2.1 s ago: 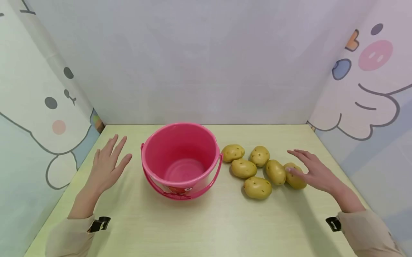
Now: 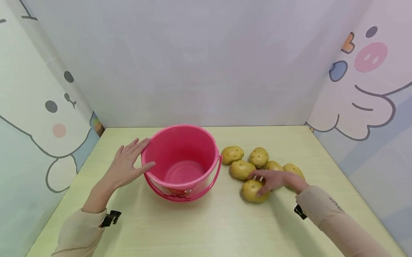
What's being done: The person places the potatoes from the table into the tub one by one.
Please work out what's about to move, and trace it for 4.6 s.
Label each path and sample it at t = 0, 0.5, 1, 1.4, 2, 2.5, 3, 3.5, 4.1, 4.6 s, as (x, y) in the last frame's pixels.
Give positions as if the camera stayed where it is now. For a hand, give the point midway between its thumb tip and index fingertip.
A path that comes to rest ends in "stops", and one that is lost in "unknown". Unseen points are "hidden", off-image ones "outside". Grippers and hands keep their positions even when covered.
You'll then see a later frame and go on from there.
yellow potato: (256, 191) (255, 191) (254, 192) (253, 190) (254, 177) (255, 168) (255, 155) (254, 143) (239, 125) (217, 119)
right hand: (254, 189) (253, 193) (253, 195) (253, 192) (253, 182) (254, 172) (255, 161) (254, 147) (239, 129) (215, 122)

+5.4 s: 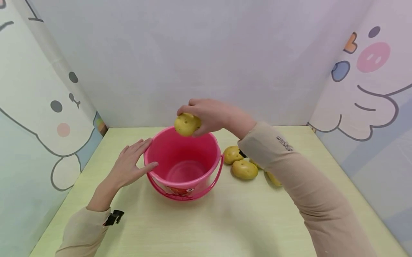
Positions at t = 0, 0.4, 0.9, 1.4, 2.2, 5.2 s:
yellow potato: (188, 124) (181, 128) (178, 138) (179, 144) (192, 173) (192, 173)
right hand: (185, 128) (178, 132) (173, 140) (173, 147) (179, 140) (239, 172)

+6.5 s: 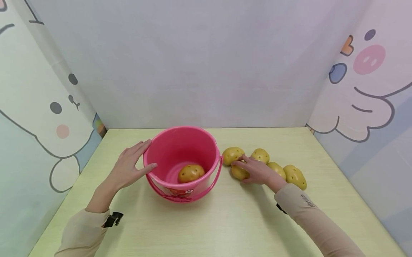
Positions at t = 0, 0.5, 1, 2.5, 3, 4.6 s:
yellow potato: (242, 171) (242, 172) (243, 170) (250, 165) (251, 160) (253, 137)
right hand: (238, 175) (238, 175) (239, 174) (246, 171) (248, 168) (250, 143)

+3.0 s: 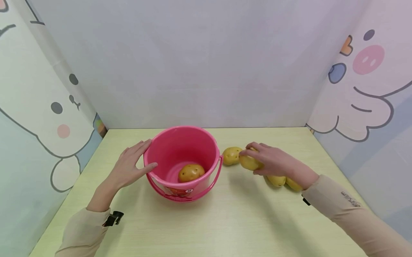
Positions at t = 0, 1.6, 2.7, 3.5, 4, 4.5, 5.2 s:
yellow potato: (251, 159) (253, 137) (232, 116) (214, 113) (201, 114) (191, 118) (180, 127)
right hand: (248, 167) (250, 143) (229, 123) (210, 119) (196, 119) (185, 123) (175, 132)

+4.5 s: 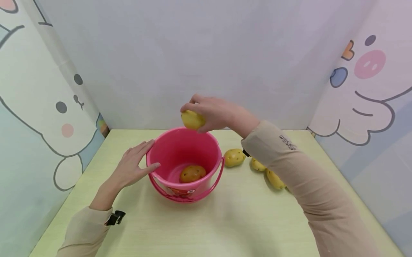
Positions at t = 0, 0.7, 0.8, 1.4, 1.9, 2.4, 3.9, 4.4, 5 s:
yellow potato: (194, 119) (183, 128) (182, 129) (178, 136) (186, 150) (181, 172) stops
right hand: (189, 124) (178, 133) (176, 134) (172, 142) (174, 145) (182, 141) (216, 129) (222, 134) (227, 146)

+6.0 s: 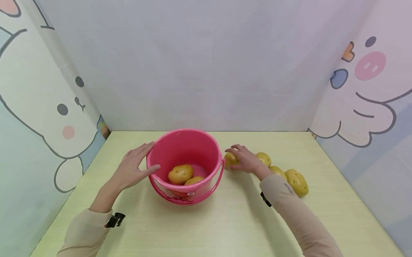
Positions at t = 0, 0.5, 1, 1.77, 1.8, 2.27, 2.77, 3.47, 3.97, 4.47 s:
yellow potato: (233, 160) (233, 160) (232, 159) (233, 159) (233, 159) (235, 158) (237, 157) (239, 158) (241, 159) (243, 156)
right hand: (227, 161) (228, 162) (228, 163) (229, 163) (229, 163) (231, 161) (234, 161) (237, 162) stops

